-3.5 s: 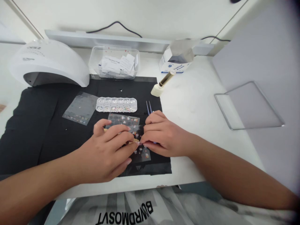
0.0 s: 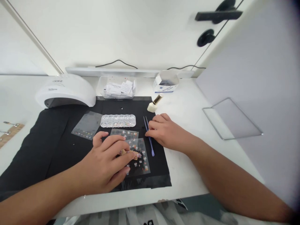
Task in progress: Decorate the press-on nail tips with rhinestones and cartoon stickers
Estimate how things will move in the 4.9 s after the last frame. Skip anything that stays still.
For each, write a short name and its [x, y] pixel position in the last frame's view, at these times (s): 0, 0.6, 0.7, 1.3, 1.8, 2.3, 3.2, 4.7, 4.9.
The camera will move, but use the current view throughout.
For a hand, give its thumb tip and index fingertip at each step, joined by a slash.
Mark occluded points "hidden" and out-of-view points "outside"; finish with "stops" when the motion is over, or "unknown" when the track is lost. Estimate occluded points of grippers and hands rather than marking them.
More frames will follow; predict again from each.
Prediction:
purple tweezers with silicone pusher end: [149, 136] [150, 133] [154, 135] [159, 150] [156, 157] [182, 146] [175, 142] [171, 152] [172, 152]
wooden stand with press-on nail tips: [123, 151] [123, 154] [122, 156] [117, 186] hidden hidden [124, 150] stops
left hand: [127, 164]/[137, 156] [120, 158]/[126, 154] [119, 162]/[125, 162] [132, 188]/[132, 183] [148, 187]/[139, 197] [146, 159]/[145, 160] [131, 167]/[137, 163] stops
right hand: [152, 132]/[149, 136] [155, 124]/[151, 131] [159, 127]/[154, 133] [159, 144]/[155, 151] [157, 159]/[153, 163] [159, 152]/[154, 153] [163, 151]/[152, 153] [160, 157]/[151, 157] [160, 157]/[151, 158]

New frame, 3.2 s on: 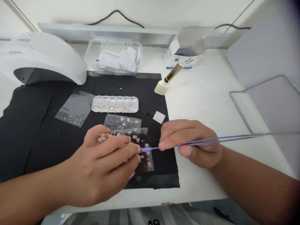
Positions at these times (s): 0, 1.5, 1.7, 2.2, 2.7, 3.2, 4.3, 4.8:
purple tweezers with silicone pusher end: [206, 141] [192, 155] [193, 156] [194, 154] [195, 154] [198, 157] [195, 158] [198, 158]
left hand: [128, 165]/[137, 161] [130, 165]/[134, 160] [129, 164]/[134, 160] [126, 164]/[133, 163] [127, 166]/[132, 162] [135, 168]/[139, 159] [137, 167]/[143, 158] [134, 165]/[140, 158]
right hand: [180, 153]/[160, 153] [173, 161]/[157, 156] [172, 161]/[158, 158] [172, 161]/[158, 156] [172, 161]/[158, 158] [173, 159]/[157, 158] [173, 162]/[157, 160] [173, 161]/[157, 160]

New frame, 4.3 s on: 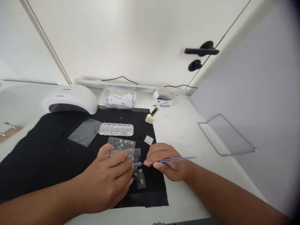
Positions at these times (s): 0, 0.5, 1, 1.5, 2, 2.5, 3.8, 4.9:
purple tweezers with silicone pusher end: [166, 161] [169, 161] [169, 161] [169, 161] [165, 150] [157, 143] [170, 160] [160, 146]
left hand: [133, 177]/[138, 170] [130, 177]/[135, 170] [129, 177]/[130, 176] [127, 175]/[131, 174] stops
right hand: [156, 165]/[147, 167] [156, 165]/[147, 167] [156, 166]/[146, 167] [156, 166]/[146, 168] [160, 155]/[149, 155] [155, 139]/[152, 144] [157, 163]/[151, 164] [154, 146]/[153, 150]

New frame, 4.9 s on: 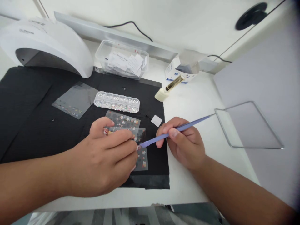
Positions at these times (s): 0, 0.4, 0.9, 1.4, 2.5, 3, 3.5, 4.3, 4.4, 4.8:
purple tweezers with silicone pusher end: [177, 130] [173, 127] [171, 133] [170, 133] [167, 137] [169, 140] [192, 131] [150, 150] stops
wooden stand with press-on nail tips: [122, 139] [118, 136] [119, 138] [117, 145] [117, 145] [117, 145] [117, 145] [117, 145] [117, 145] hidden
left hand: [131, 156]/[134, 157] [129, 152]/[137, 150] [131, 154]/[142, 156] [134, 147]/[130, 151] [126, 144]/[132, 149] [131, 141]/[130, 145] [119, 137]/[120, 145] [109, 124]/[111, 128] [117, 131]/[118, 135] [136, 152]/[134, 158]
right hand: [169, 129]/[165, 134] [173, 118]/[169, 128] [172, 121]/[166, 131] [174, 122]/[165, 131] [172, 129]/[162, 137] [171, 132]/[162, 140] [172, 126]/[172, 123] [152, 137]/[146, 140] [153, 138]/[146, 140] [142, 157]/[146, 158]

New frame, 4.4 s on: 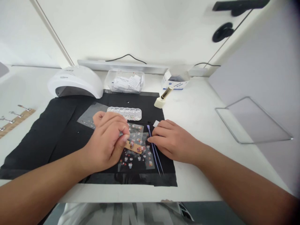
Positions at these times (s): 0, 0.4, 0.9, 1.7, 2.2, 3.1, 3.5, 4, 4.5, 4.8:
left hand: [125, 133]/[126, 136] [139, 147]/[139, 152] [138, 150]/[140, 154] [139, 156]/[152, 151] [140, 156]/[152, 149] [141, 156]/[151, 146] [141, 154]/[151, 147] [143, 156]/[151, 148] [141, 154]/[148, 146] [138, 152]/[143, 150]
right hand: [156, 140]/[151, 142] [145, 151]/[147, 151] [145, 150]/[146, 154] [152, 147]/[154, 152] [151, 145]/[150, 148] [151, 140]/[151, 146] [151, 140]/[151, 145] [150, 141]/[152, 146] [151, 143]/[153, 149] [150, 144]/[150, 150]

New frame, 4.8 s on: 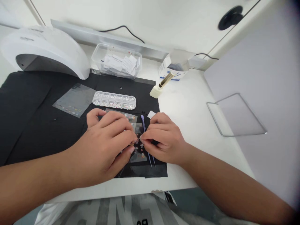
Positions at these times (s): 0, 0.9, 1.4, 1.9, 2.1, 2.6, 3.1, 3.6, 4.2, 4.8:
purple tweezers with silicone pusher end: [147, 139] [147, 139] [147, 139] [147, 139] [147, 139] [147, 139] [147, 139] [147, 139] [149, 140] [143, 155]
left hand: [130, 145]/[136, 142] [129, 144]/[137, 143] [128, 145]/[134, 146] [127, 144]/[134, 145] [127, 144]/[134, 146] [127, 145]/[132, 146] [127, 144]/[133, 145] [124, 136]/[124, 138] [122, 134]/[125, 135] [124, 155]/[130, 152]
right hand: [144, 136]/[144, 142] [141, 137]/[144, 142] [141, 137]/[143, 141] [141, 138]/[142, 141] [141, 138]/[142, 140] [141, 138]/[143, 141] [143, 137]/[144, 139] [149, 134]/[143, 138] [153, 129]/[148, 136] [156, 143]/[150, 147]

